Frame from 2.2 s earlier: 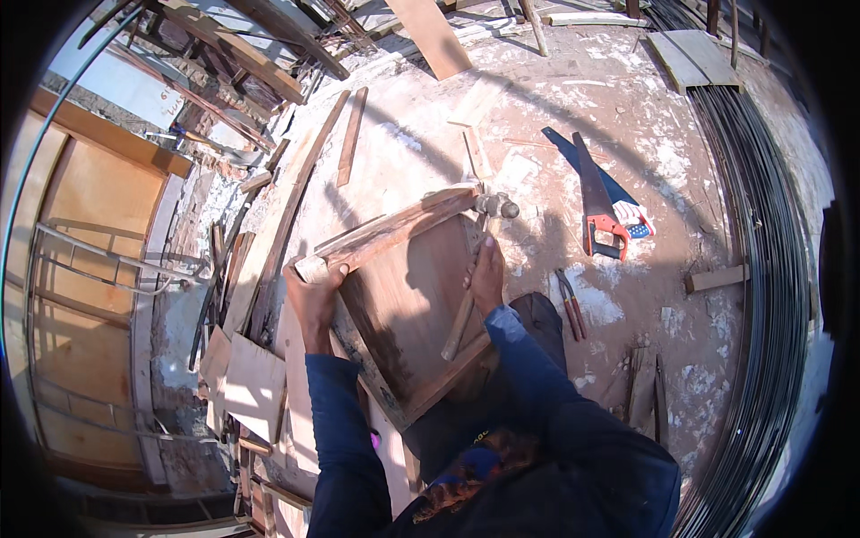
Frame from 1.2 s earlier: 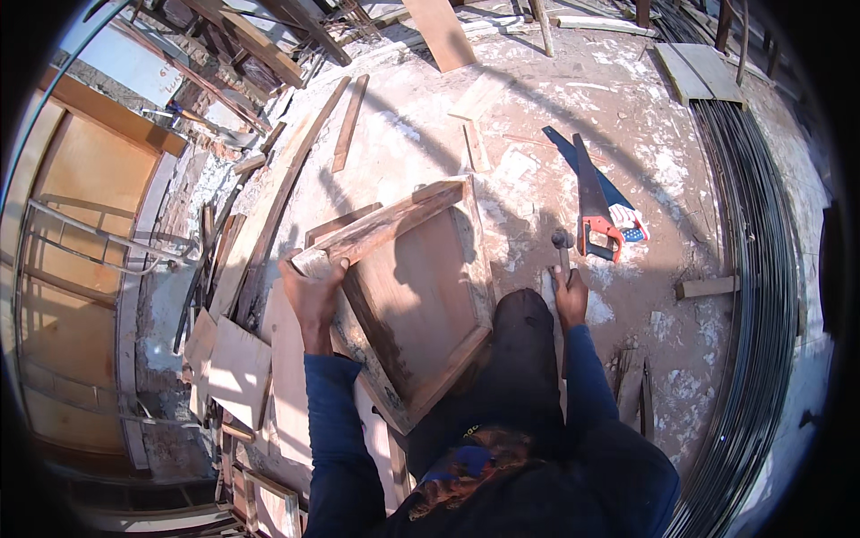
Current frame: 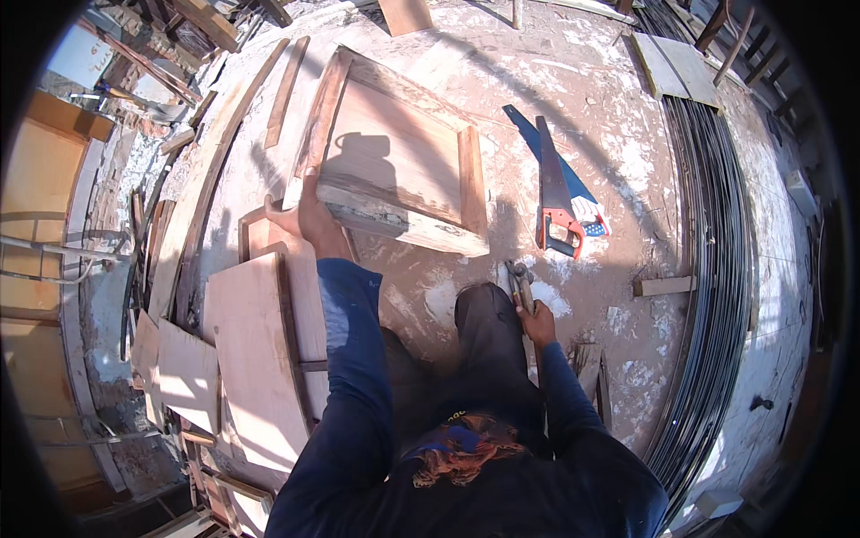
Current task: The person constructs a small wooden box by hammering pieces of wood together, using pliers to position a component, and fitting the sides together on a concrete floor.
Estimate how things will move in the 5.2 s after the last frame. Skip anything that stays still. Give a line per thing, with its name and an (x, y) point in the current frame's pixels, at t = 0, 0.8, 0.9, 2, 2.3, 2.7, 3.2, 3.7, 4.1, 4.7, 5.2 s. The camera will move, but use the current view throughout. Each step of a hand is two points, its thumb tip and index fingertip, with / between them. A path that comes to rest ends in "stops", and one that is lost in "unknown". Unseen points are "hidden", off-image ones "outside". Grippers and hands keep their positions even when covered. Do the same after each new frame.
square wooden box frame with plywood base: (392, 155) (453, 230) (452, 233) (450, 208) (466, 256) (456, 228) (462, 224) stops
ball-peen hammer with wooden handle: (528, 303) (558, 312) (548, 308) (579, 296) (517, 322) (475, 298) (426, 239) (427, 246) (451, 251) (431, 263) (412, 241)
left hand: (316, 174)/(277, 196) (469, 316)/(461, 312) (468, 320)/(460, 316) (492, 285)/(462, 283) (482, 345)/(467, 329) (459, 304)/(434, 284) (463, 312)/(449, 279) (461, 310)/(450, 281) (433, 252)/(414, 259) (433, 262)/(418, 264) (434, 260)/(414, 261)
right hand: (520, 308)/(529, 313) (546, 295)/(555, 306) (534, 289)/(543, 300) (578, 262)/(578, 262) (518, 288)/(517, 286) (466, 275)/(467, 275) (424, 245)/(435, 243) (410, 232)/(424, 242) (432, 232)/(438, 243) (418, 238)/(423, 251) (412, 249)/(425, 242)

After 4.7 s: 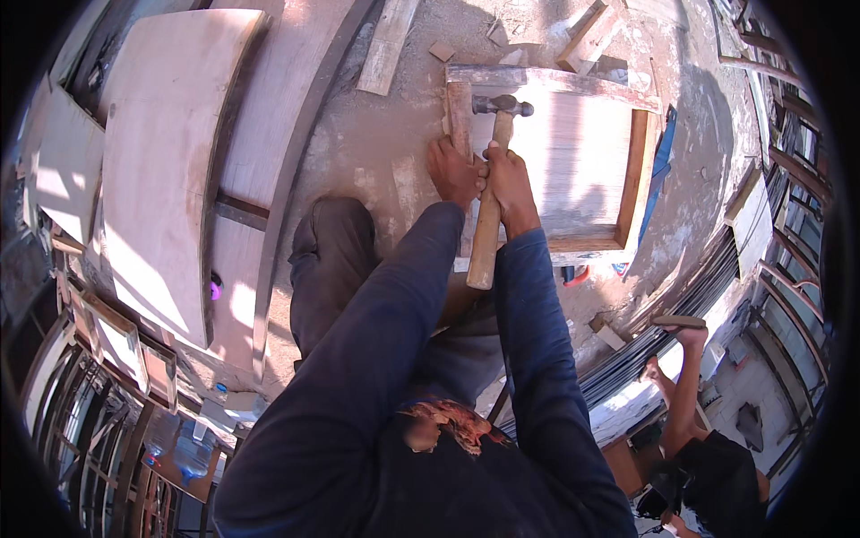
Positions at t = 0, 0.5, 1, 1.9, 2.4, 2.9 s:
square wooden box frame with plywood base: (554, 164) (552, 164) (543, 167) (538, 173) (542, 167) (541, 164)
ball-peen hammer with wooden handle: (492, 182) (494, 137) (522, 277) (479, 303) (500, 316) (521, 337)
right hand: (503, 141)/(492, 155) (488, 150)/(507, 153) (526, 246)/(523, 259) (483, 288)/(487, 296) (500, 318)/(505, 322) (527, 336)/(526, 342)

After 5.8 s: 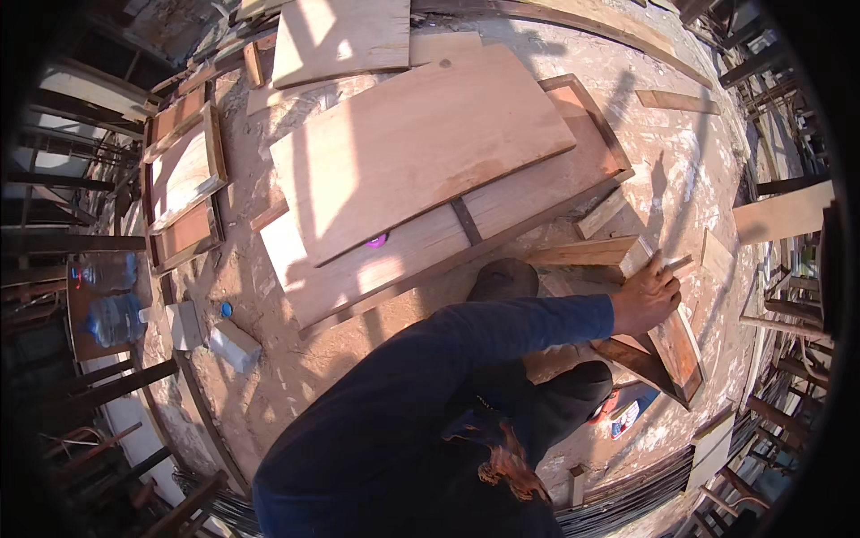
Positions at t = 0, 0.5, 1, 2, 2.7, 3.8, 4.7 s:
square wooden box frame with plywood base: (632, 316) (622, 325) (658, 337) (625, 294) (645, 324) (654, 335) (649, 349)
left hand: (661, 308)/(667, 294) (659, 292)/(660, 284) (648, 301)/(677, 260) (632, 256)/(663, 212) (636, 283)/(662, 248) (646, 284)/(652, 258) (648, 301)/(650, 277)
right hand: (788, 414)/(799, 396) (685, 295)/(682, 286) (597, 426)/(605, 425) (455, 443)/(462, 456) (481, 441)/(482, 447) (669, 321)/(679, 313) (668, 331)/(676, 334)

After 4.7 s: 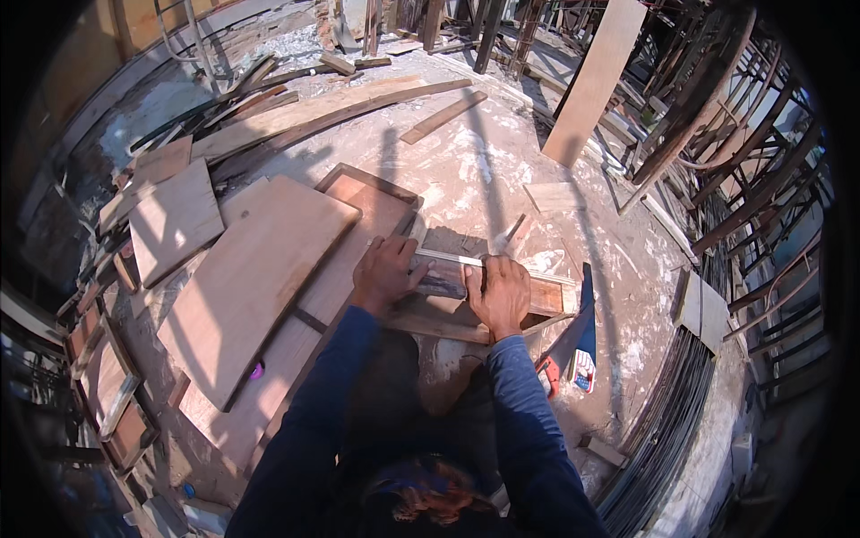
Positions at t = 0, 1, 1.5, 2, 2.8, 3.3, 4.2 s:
square wooden box frame with plywood base: (470, 296) (453, 301) (451, 299) (446, 293) (476, 295) (468, 301) (445, 290)
left hand: (430, 264)/(415, 248) (381, 415)/(347, 391) (357, 457)/(342, 449) (349, 429)/(345, 418) (406, 257)/(424, 222) (385, 245)/(415, 215) (412, 251)/(408, 203)
right hand: (473, 270)/(488, 267) (491, 244)/(505, 235) (493, 236)/(511, 228) (489, 280)/(490, 240) (464, 275)/(476, 247) (459, 252)/(462, 245) (461, 396)/(481, 382)

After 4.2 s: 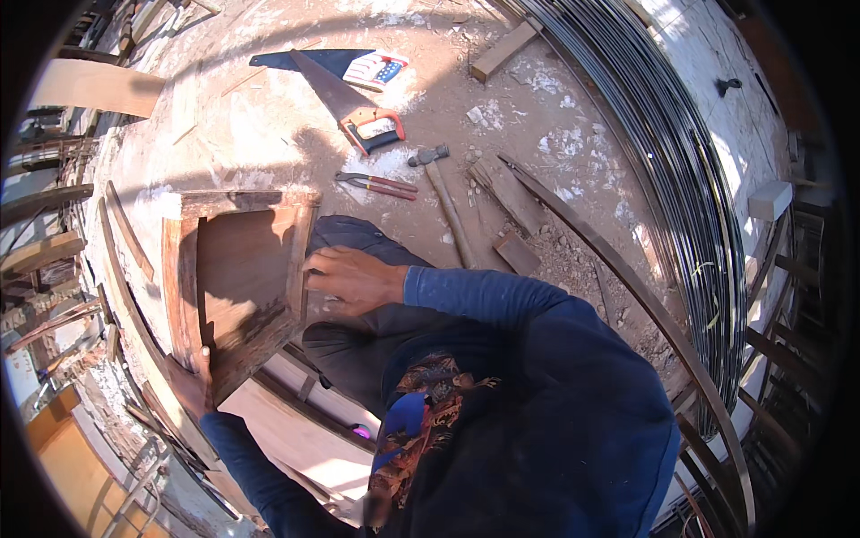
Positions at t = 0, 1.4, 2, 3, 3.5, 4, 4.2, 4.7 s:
square wooden box frame with plywood base: (242, 289) (236, 288) (222, 335) (219, 322) (190, 318) (221, 313) (217, 312) (231, 305)
left hand: (204, 351)/(170, 356) (199, 360)/(172, 358) (257, 367)/(220, 376) (247, 363)/(221, 360) (191, 371)/(197, 364) (220, 320)/(213, 323) (203, 320)/(199, 313) (426, 332)/(418, 357)
right hand: (333, 304)/(314, 283) (468, 233)/(471, 224) (230, 336)/(189, 312) (235, 324)/(203, 285) (211, 297)/(189, 299) (230, 285)/(195, 295) (223, 277)/(191, 286) (219, 281)/(192, 282)

